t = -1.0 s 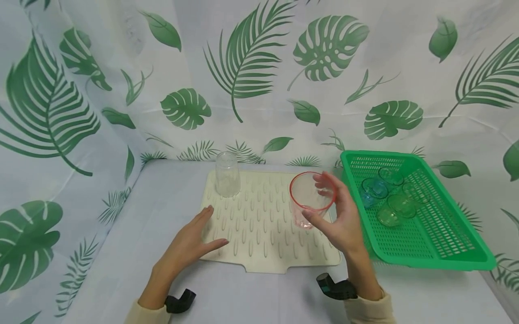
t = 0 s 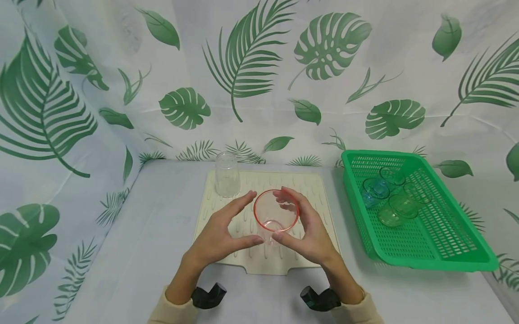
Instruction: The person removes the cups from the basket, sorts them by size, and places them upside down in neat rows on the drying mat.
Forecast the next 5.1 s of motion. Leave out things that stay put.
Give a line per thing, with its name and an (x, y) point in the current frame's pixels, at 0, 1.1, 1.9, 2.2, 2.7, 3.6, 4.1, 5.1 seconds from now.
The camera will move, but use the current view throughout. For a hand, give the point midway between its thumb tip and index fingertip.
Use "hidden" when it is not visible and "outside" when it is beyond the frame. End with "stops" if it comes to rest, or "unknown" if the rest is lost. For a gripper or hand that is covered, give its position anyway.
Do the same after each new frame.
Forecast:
tall pink transparent cup: (276, 216) (262, 227) (255, 228) (249, 225) (245, 223) (253, 214) (263, 217) (272, 204)
left hand: (267, 214) (272, 227) (268, 226) (262, 222) (257, 220) (234, 215) (244, 225) (233, 219)
right hand: (286, 211) (271, 226) (262, 234) (253, 240) (248, 243) (282, 217) (294, 209) (293, 195)

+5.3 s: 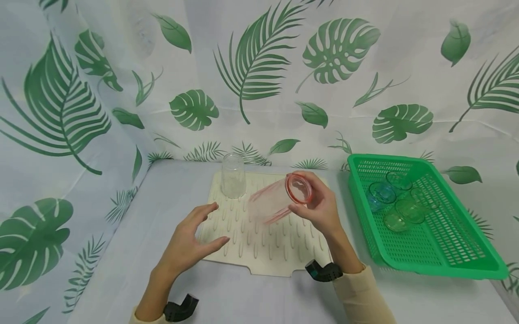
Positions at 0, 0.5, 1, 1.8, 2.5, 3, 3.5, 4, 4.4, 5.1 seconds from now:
tall pink transparent cup: (279, 199) (278, 184) (275, 176) stops
left hand: (233, 221) (225, 235) (220, 239) (220, 243) unknown
right hand: (299, 189) (296, 170) (288, 161) (284, 162) (283, 163) (286, 160) (298, 156) (314, 150) (326, 146) (356, 144)

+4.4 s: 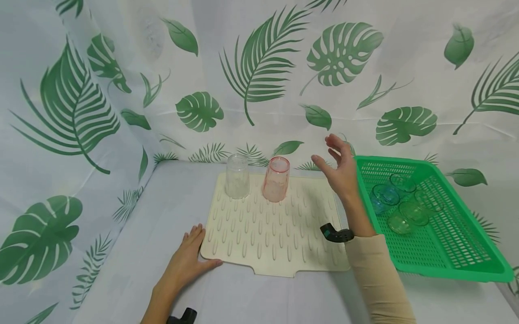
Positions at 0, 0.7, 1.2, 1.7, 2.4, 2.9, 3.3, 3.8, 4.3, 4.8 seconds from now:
right hand: (329, 147) (359, 145) (381, 151) (399, 159) (401, 170) (393, 181) (391, 185) stops

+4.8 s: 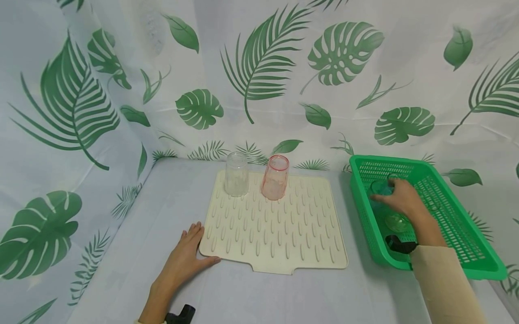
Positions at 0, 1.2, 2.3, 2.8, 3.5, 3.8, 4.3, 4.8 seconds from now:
short blue transparent cup: (379, 193) (386, 182) (368, 177) (351, 186) (325, 205) (318, 211) (306, 217) (300, 221)
right hand: (388, 188) (395, 173) (377, 169) (358, 180) (333, 200) (325, 207) (312, 213) (304, 218)

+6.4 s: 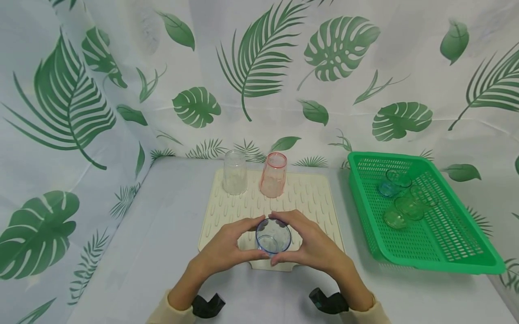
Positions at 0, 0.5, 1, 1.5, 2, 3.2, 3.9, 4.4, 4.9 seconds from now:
short blue transparent cup: (272, 238) (269, 239) (266, 239) (263, 236) (261, 235) (265, 224) (271, 223) (273, 212) (268, 201)
left hand: (276, 235) (277, 238) (275, 238) (272, 236) (270, 234) (261, 228) (249, 229) (228, 232) (221, 235)
right hand: (280, 238) (278, 240) (277, 239) (270, 244) (263, 244) (283, 222) (287, 218) (291, 208) (286, 197)

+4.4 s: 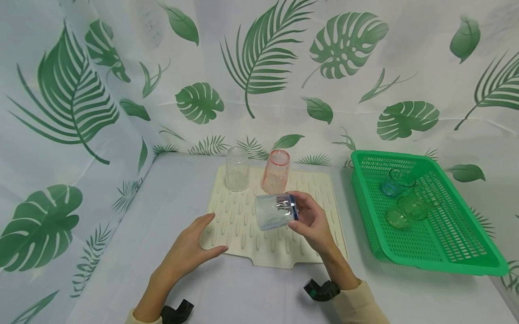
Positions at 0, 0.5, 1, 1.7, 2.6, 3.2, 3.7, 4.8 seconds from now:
short blue transparent cup: (276, 211) (271, 199) (257, 194) (238, 194) stops
left hand: (230, 230) (223, 232) stops
right hand: (294, 207) (289, 195) (273, 188) (252, 188) (244, 189) (247, 189) (252, 187) (285, 186)

